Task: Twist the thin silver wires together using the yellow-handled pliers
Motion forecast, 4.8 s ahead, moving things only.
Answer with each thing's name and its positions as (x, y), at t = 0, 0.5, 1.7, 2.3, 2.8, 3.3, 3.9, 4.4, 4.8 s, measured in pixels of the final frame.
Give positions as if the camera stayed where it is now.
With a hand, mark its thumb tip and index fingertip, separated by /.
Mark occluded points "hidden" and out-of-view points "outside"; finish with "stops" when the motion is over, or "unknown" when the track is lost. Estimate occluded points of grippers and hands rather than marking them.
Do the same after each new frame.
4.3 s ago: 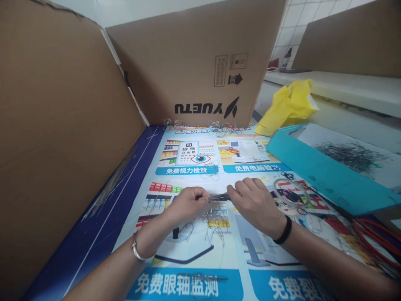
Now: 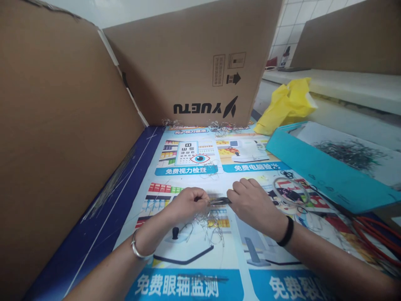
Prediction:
right hand: (233, 197)/(234, 201) (232, 197)/(234, 201) (231, 200)/(233, 204) (226, 203)/(231, 206) (224, 205)/(230, 206) (225, 206)/(230, 206) (229, 204)/(232, 205) (232, 201)/(234, 202) (231, 198)/(234, 200)

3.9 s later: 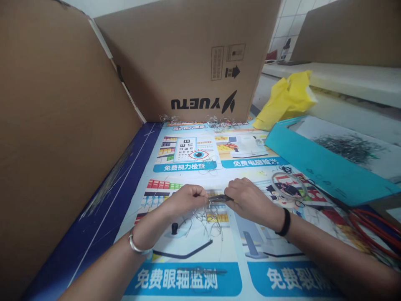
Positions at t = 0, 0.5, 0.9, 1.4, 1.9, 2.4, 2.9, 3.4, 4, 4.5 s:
left hand: (207, 202)/(206, 205) (206, 199)/(206, 202) (210, 198)/(208, 202) (210, 197)/(207, 202) (204, 194)/(203, 198) (206, 196)/(206, 200) (206, 196)/(207, 201) (206, 197)/(207, 201) (206, 199)/(207, 203) (209, 201)/(206, 206)
right hand: (227, 199)/(231, 200) (231, 196)/(233, 197) (230, 194)/(233, 195) (229, 192)/(233, 194) (232, 192)/(233, 193) stops

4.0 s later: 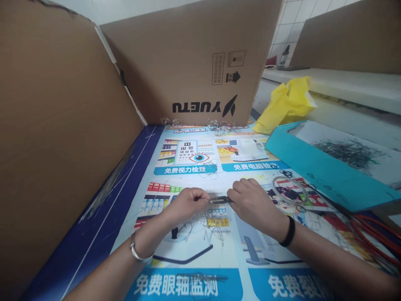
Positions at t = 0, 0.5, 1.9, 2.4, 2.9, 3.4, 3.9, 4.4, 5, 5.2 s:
right hand: (231, 200)/(234, 201) (233, 198)/(234, 201) (224, 204)/(230, 206) (226, 205)/(230, 207) (227, 203)/(230, 205) (228, 205)/(230, 206) (229, 195)/(234, 198) (229, 200)/(232, 201) stops

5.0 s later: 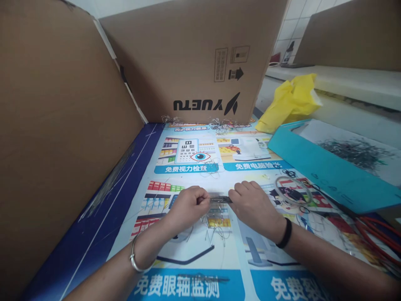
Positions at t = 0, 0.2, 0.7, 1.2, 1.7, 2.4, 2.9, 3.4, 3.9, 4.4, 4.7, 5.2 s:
left hand: (204, 201)/(207, 208) (205, 201)/(206, 207) (205, 205)/(204, 211) (208, 209)/(206, 213) (210, 208)/(208, 212) (211, 203)/(208, 208) (207, 205)/(209, 209) (207, 206)/(207, 211) (210, 197)/(213, 199) (210, 199)/(212, 205) stops
right hand: (233, 199)/(234, 201) (231, 200)/(233, 202) (231, 200)/(234, 201) (231, 203)/(233, 204) (230, 204)/(232, 205) (225, 205)/(231, 207) (230, 202)/(233, 204) (230, 203)/(233, 205) (225, 201)/(233, 207) (223, 203)/(231, 208) (227, 203)/(232, 205) (229, 202)/(232, 204)

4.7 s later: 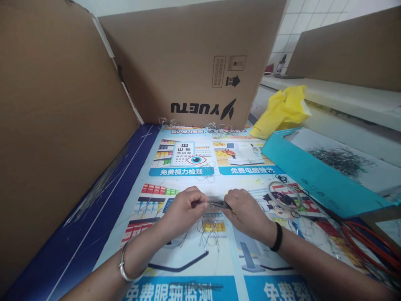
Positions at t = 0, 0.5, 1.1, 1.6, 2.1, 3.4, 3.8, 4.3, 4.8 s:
yellow-handled pliers: (224, 205) (224, 206) (224, 202) (228, 196) (226, 200) (224, 202) stops
left hand: (205, 204)/(208, 211) (204, 206)/(207, 212) (204, 202)/(205, 206) (205, 199)/(203, 203) (205, 202)/(203, 205) (208, 205)/(211, 207) (205, 208)/(210, 211) (205, 209)/(207, 213) (204, 209)/(210, 212)
right hand: (222, 207)/(227, 209) (224, 207)/(227, 208) (225, 205)/(228, 206) (227, 198)/(231, 200) (225, 202)/(230, 204) (227, 203)/(230, 205) stops

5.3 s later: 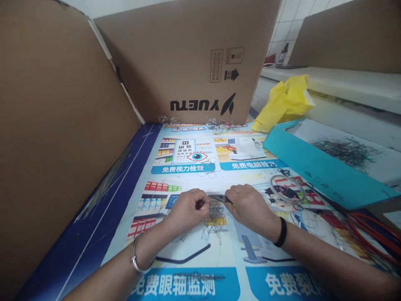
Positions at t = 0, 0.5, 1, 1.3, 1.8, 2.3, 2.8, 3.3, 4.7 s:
right hand: (227, 199)/(230, 201) (226, 202)/(228, 205) (225, 205)/(227, 205) (224, 204)/(227, 206) (224, 204)/(228, 206) (223, 203)/(229, 204) (226, 206)/(229, 206) (226, 207)/(230, 208) (230, 200)/(232, 202)

